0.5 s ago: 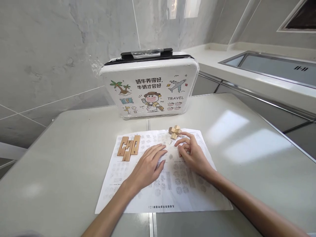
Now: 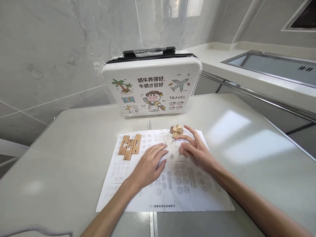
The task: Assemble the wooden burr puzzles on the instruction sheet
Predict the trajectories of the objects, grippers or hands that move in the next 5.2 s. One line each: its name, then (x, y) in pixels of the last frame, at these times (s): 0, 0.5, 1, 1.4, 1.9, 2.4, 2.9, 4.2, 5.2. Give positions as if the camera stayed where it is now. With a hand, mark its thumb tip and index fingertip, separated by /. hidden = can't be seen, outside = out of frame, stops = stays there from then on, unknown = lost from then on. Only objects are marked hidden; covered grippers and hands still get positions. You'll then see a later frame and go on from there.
small pale wooden burr puzzle: (176, 132) (176, 130) (177, 131) (176, 133) (166, 155) (169, 162) (164, 156) (166, 152) (169, 151)
left hand: (166, 160)/(171, 153) (166, 160)/(171, 154) (165, 160)/(171, 154) (165, 160)/(170, 154) (171, 168)/(165, 145) (176, 180)/(170, 153) (174, 168)/(164, 151) (172, 164)/(162, 150) (169, 159)/(162, 144)
right hand: (181, 143)/(183, 127) (181, 141)/(177, 136) (184, 138)/(181, 126) (181, 140)/(180, 135) (176, 158)/(174, 158) (170, 166)/(172, 164) (169, 165)/(167, 152) (175, 146)/(174, 150) (179, 149)/(183, 153)

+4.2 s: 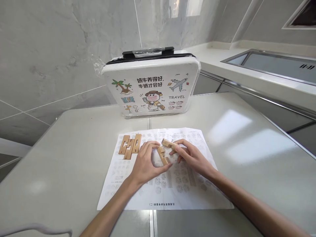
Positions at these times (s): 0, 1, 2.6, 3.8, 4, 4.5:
small pale wooden burr puzzle: (165, 151) (169, 150) (114, 187) (106, 185) stops
left hand: (172, 164)/(161, 149) (169, 158)/(162, 143) (117, 188)/(119, 173) (100, 175)/(103, 171) stops
right hand: (174, 146)/(173, 150) (178, 148)/(183, 152) (178, 177)/(172, 173) (205, 192)/(203, 190) stops

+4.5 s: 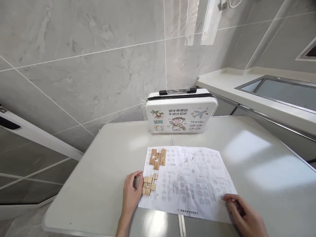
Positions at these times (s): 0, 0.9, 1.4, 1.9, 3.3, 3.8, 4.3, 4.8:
flat brown notched wooden piece: (153, 157) (153, 157) (153, 157) (153, 157) (154, 158) (155, 157) (175, 162) (191, 185)
flat brown notched wooden piece: (157, 161) (157, 161) (157, 161) (157, 161) (158, 163) (160, 162) (179, 167) (198, 192)
left hand: (142, 177)/(142, 174) (140, 177)/(141, 175) (139, 175)/(139, 168) (139, 176)/(139, 168) (143, 177)/(141, 168) (144, 177)/(142, 168) stops
right hand: (227, 203)/(225, 201) (227, 201)/(226, 201) (227, 202)/(226, 202) (228, 202)/(227, 202) (157, 173)/(150, 162) (155, 169)/(152, 159) (173, 171)/(170, 162) (193, 196)/(186, 179)

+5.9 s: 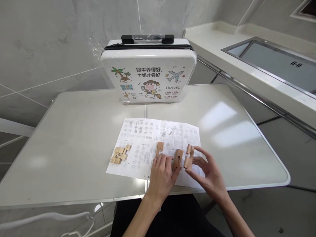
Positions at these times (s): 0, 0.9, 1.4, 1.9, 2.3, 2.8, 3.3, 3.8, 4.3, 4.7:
flat brown notched wooden piece: (159, 151) (159, 151) (159, 151) (159, 151) (159, 151) (159, 151) (160, 152) (155, 155) (157, 160) (155, 160)
flat brown notched wooden piece: (189, 157) (170, 158) (156, 160) (151, 160) (146, 158) (147, 154) (170, 147) (169, 150) (158, 153) (157, 158)
flat brown slotted wooden piece: (177, 159) (166, 151) (152, 156) (147, 155) (147, 160) (150, 160) (171, 151) (169, 151) (160, 160) (159, 166)
left hand: (179, 166)/(174, 161) (163, 158)/(166, 150) (149, 163)/(154, 153) (142, 164)/(147, 152) (144, 168)/(151, 156) (147, 168)/(151, 162) (161, 157)/(157, 156) (150, 158)/(154, 159) (150, 162)/(154, 162) (149, 164)/(153, 165)
right hand: (187, 168)/(194, 148) (175, 167)/(176, 163) (160, 164)/(165, 168) (153, 162)/(156, 164) (151, 163)/(152, 174) (153, 160)/(152, 168) (173, 153)/(171, 159) (172, 152)/(169, 159) (164, 158)/(166, 170) (163, 162)/(166, 173)

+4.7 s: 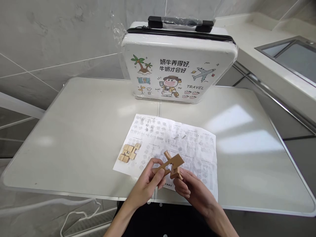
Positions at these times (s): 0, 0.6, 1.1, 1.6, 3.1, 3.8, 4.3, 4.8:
flat brown notched wooden piece: (169, 165) (169, 170) (172, 173) (172, 177) (215, 142) stops
flat brown notched wooden piece: (172, 163) (171, 163) (169, 171) (169, 175) (215, 142) stops
flat brown slotted wooden piece: (175, 172) (173, 172) (168, 175) (166, 177) (218, 141) stops
small pale wooden burr puzzle: (129, 152) (129, 152) (129, 152) (129, 152) (129, 154) (145, 160) (145, 162) (145, 163)
left hand: (164, 169)/(166, 169) (165, 173)/(166, 180) (166, 174)/(166, 178) (165, 171)/(166, 178) (135, 156)/(125, 146) (147, 170)/(141, 152) (147, 171)/(140, 155) (145, 172)/(139, 156)
right hand: (178, 168)/(180, 181) (177, 168)/(180, 183) (174, 177)/(175, 190) (171, 185)/(170, 198) (217, 145)/(217, 147) (204, 146)/(209, 157) (157, 168)/(154, 160) (150, 166)/(152, 162)

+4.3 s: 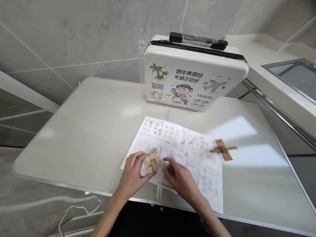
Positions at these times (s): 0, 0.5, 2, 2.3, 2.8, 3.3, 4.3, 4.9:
small pale wooden burr puzzle: (152, 162) (150, 164) (146, 169) (146, 170) (146, 169) (142, 163) (147, 172) (146, 173)
left hand: (153, 171)/(149, 155) (152, 172)/(147, 156) (152, 179)/(148, 159) (153, 181)/(149, 161) (153, 180)/(147, 161) (147, 170)/(138, 154) (153, 180)/(150, 165) (154, 181)/(148, 162)
right hand: (165, 169)/(162, 161) (158, 167)/(159, 163) (151, 174)/(149, 169) (154, 173)/(149, 167) (155, 171)/(154, 165) (150, 168)/(154, 165) (154, 172)/(156, 174) (155, 171)/(157, 175)

